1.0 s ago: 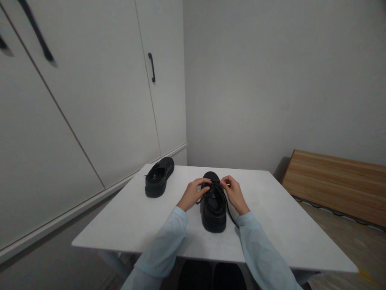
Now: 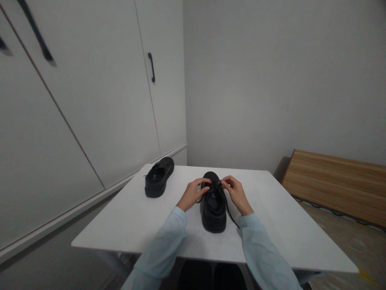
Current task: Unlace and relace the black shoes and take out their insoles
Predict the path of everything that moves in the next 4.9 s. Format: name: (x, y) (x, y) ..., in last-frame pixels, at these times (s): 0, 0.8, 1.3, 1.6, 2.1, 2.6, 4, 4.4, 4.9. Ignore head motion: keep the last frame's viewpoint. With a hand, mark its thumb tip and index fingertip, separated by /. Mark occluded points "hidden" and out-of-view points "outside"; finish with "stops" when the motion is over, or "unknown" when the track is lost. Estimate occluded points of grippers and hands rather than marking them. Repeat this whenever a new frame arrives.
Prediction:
black shoelace: (220, 185) (221, 185) (222, 186) (222, 186) (224, 186) (224, 183) (225, 187) (211, 183) (210, 184)
left hand: (209, 188)/(211, 182) (214, 195)/(213, 182) (214, 195)/(213, 182) (213, 194)/(213, 182) (213, 194)/(213, 182) (212, 194)/(212, 182) (213, 193)/(212, 182) (205, 183)/(206, 182) (208, 184)/(207, 184)
right hand: (221, 182)/(222, 183) (223, 180)/(223, 183) (223, 183)/(224, 186) (222, 185)/(223, 187) (224, 187)/(224, 187) (230, 181)/(232, 182) (240, 186)/(236, 178) (217, 190)/(218, 180) (216, 191)/(217, 180)

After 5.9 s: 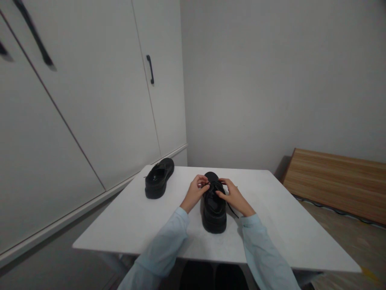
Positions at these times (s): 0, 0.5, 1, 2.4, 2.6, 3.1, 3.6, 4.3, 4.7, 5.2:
black shoelace: (210, 184) (209, 183) (209, 183) (206, 183) (205, 182) (206, 182) (205, 182) (206, 183) (205, 182) (202, 181)
left hand: (210, 186)/(207, 181) (207, 182)/(203, 184) (206, 183)/(203, 184) (199, 185)/(202, 182) (199, 182)/(200, 180) (201, 180)/(198, 178) (201, 181)/(201, 180) (204, 186)/(205, 181) (201, 184)/(202, 179) (199, 181)/(197, 176)

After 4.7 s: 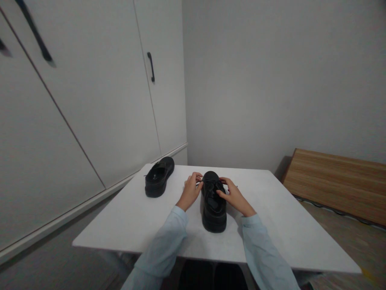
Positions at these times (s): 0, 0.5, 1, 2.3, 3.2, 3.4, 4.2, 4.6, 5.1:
black shoelace: (204, 181) (202, 180) (199, 177) (213, 182) (214, 182) (214, 182) (214, 182) (219, 182) (220, 180)
left hand: (201, 183)/(202, 178) (199, 180)/(197, 175) (192, 173)/(187, 172) (203, 179)/(206, 179) (206, 186)/(210, 180) (206, 186)/(210, 180) (206, 184)/(210, 180) (213, 193)/(211, 179) (213, 194)/(211, 179)
right hand: (218, 191)/(218, 179) (218, 190)/(218, 179) (218, 191)/(218, 179) (223, 184)/(221, 182) (222, 182)/(221, 184) (222, 182)/(221, 184) (224, 181)/(222, 180) (222, 183)/(221, 183) (224, 179)/(223, 181)

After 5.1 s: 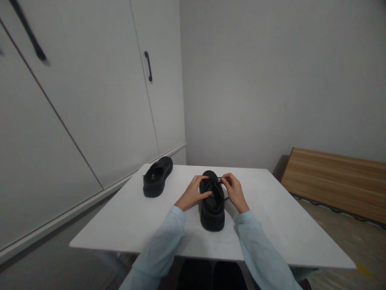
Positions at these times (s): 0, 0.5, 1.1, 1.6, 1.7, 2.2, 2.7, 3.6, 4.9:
black shoelace: (218, 179) (219, 179) (220, 182) (222, 183) (222, 182) (222, 180) (224, 179) (227, 177) (230, 174)
right hand: (222, 178)/(222, 180) (223, 179)/(222, 181) (221, 184)/(221, 185) (222, 184)/(223, 184) (222, 183)/(223, 183) (225, 181)/(226, 180) (230, 179)/(233, 179) (236, 177)/(240, 176) (241, 175)/(242, 174)

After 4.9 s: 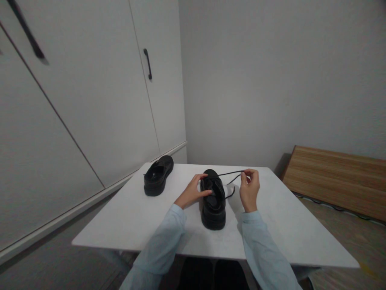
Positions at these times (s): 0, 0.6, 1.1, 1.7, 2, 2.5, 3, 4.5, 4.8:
black shoelace: (232, 172) (229, 177) (223, 179) (214, 179) (214, 179) (213, 179) (212, 179) (208, 178) (205, 176)
left hand: (211, 192)/(208, 176) (210, 188)/(209, 178) (203, 180)/(205, 176) (204, 181)/(205, 180) (205, 180)/(205, 180) (204, 179)/(205, 180) (206, 180)/(203, 179) (199, 179)/(198, 176) (196, 175)/(192, 172)
right hand: (243, 173)/(244, 173) (234, 177)/(235, 180) (227, 179)/(226, 179) (216, 189)/(217, 177) (215, 189)/(217, 176) stops

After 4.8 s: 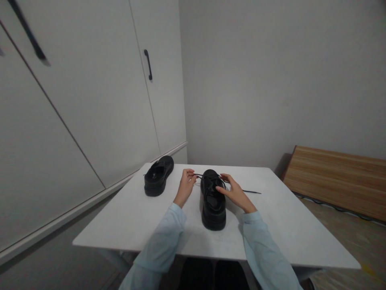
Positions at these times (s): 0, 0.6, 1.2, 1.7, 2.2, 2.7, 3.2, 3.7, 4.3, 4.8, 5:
black shoelace: (205, 176) (205, 175) (205, 172) (207, 173) (202, 175) (200, 174) (198, 172) (198, 169) (214, 184) (217, 184) (226, 183)
left hand: (196, 176)/(193, 173) (193, 173)/(190, 171) (202, 179)/(197, 174) (201, 185)/(201, 182) (195, 180)/(196, 179) (191, 171)/(192, 174) (187, 169)/(187, 170) (194, 171)/(193, 169) (212, 187)/(215, 185) (214, 189)/(215, 182) (207, 180)/(207, 173)
right hand: (217, 187)/(220, 175) (219, 187)/(222, 175) (218, 188)/(221, 176) (218, 188)/(222, 176) (218, 188)/(222, 176) (218, 188)/(222, 176) (218, 188)/(222, 176) (218, 186)/(218, 173) (215, 188)/(213, 174) (217, 185)/(214, 184) (223, 179)/(220, 177)

